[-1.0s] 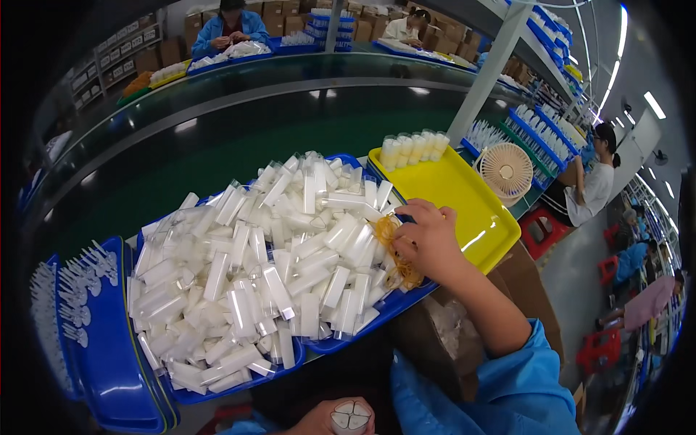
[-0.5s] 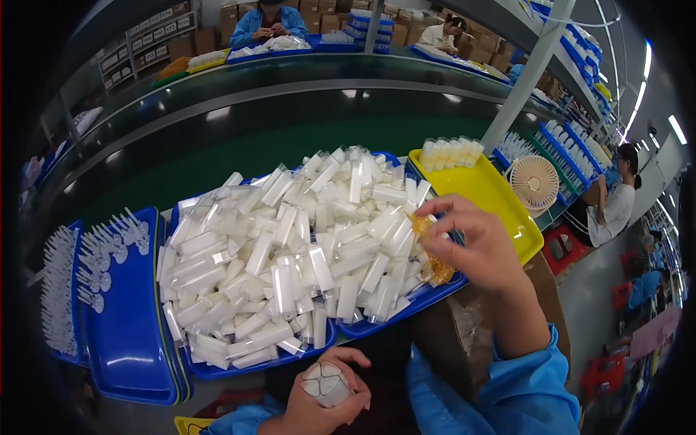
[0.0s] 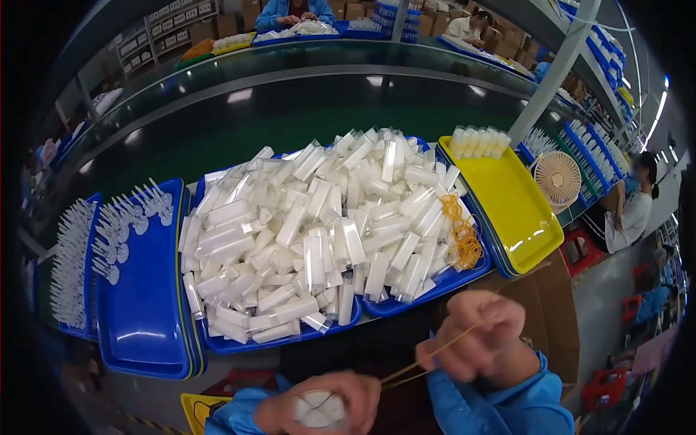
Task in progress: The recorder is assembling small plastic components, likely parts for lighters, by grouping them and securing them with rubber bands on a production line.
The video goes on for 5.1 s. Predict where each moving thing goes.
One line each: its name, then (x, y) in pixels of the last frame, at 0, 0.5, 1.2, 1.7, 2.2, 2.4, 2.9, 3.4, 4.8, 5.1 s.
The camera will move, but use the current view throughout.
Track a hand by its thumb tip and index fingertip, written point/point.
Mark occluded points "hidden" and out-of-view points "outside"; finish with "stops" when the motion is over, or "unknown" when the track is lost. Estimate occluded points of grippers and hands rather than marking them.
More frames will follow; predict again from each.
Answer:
round bundle of white wedge parts: (320, 410) (335, 380) (471, 206) (466, 153) stops
orange rubber band: (419, 364) (388, 393) (467, 206) hidden hidden hidden hidden hidden hidden hidden
white four-pronged plastic holder: (161, 201) (161, 201) (161, 201) (161, 201) (162, 200) (166, 199) (167, 305) (361, 375) (361, 378) (330, 362)
white wedge in clear sleeve: hidden hidden hidden hidden hidden hidden hidden (404, 291) (385, 382) (358, 351)
left hand: outside/(362, 401) (367, 391)/(293, 309) (356, 417)/outside (136, 316)/(130, 292) (164, 225)/(165, 212) (161, 221)/(160, 210) (181, 349)/(159, 334) (363, 400)/(365, 395) (367, 403)/(358, 388) (348, 384)/(335, 375)
right hand: (490, 318)/(483, 334) (462, 396)/(437, 394) (483, 222)/(485, 192) (466, 151)/(481, 117) (434, 177)/(427, 157) (387, 200)/(370, 186) (334, 193)/(312, 187) (400, 304)/(396, 226) (387, 382)/(366, 348) (362, 199)/(341, 171)

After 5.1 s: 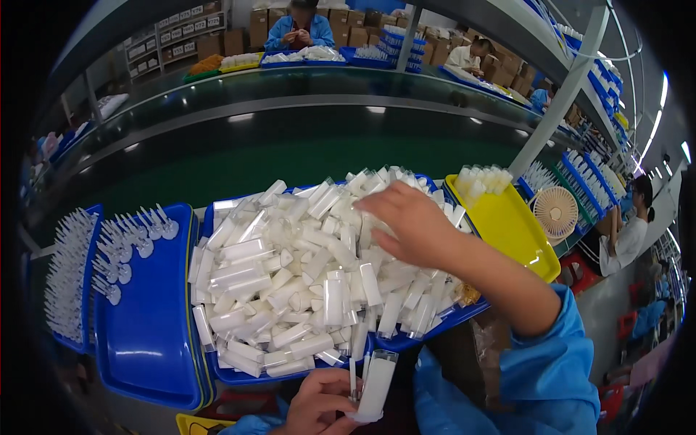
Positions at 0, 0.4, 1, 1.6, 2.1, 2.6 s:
white four-pronged plastic holder: (359, 397) (350, 394) (371, 386) (373, 378) (375, 384) (350, 399)
white wedge in clear sleeve: (376, 384) (370, 380) (394, 384) (392, 380) (395, 396) (374, 412)
white wedge in clear sleeve: hidden hidden (400, 328) (407, 340) (411, 363) (378, 393)
left hand: (366, 414)/(356, 407) (358, 413)/(347, 403) (375, 413)/(375, 410) (374, 409)/(380, 405) (372, 425)/(384, 422) (360, 428)/(353, 417)
right hand: (380, 239)/(362, 211) (378, 206)/(362, 192) (401, 317)/(370, 283) (411, 338)/(407, 323) (410, 355)/(406, 347) (370, 384)/(354, 373)

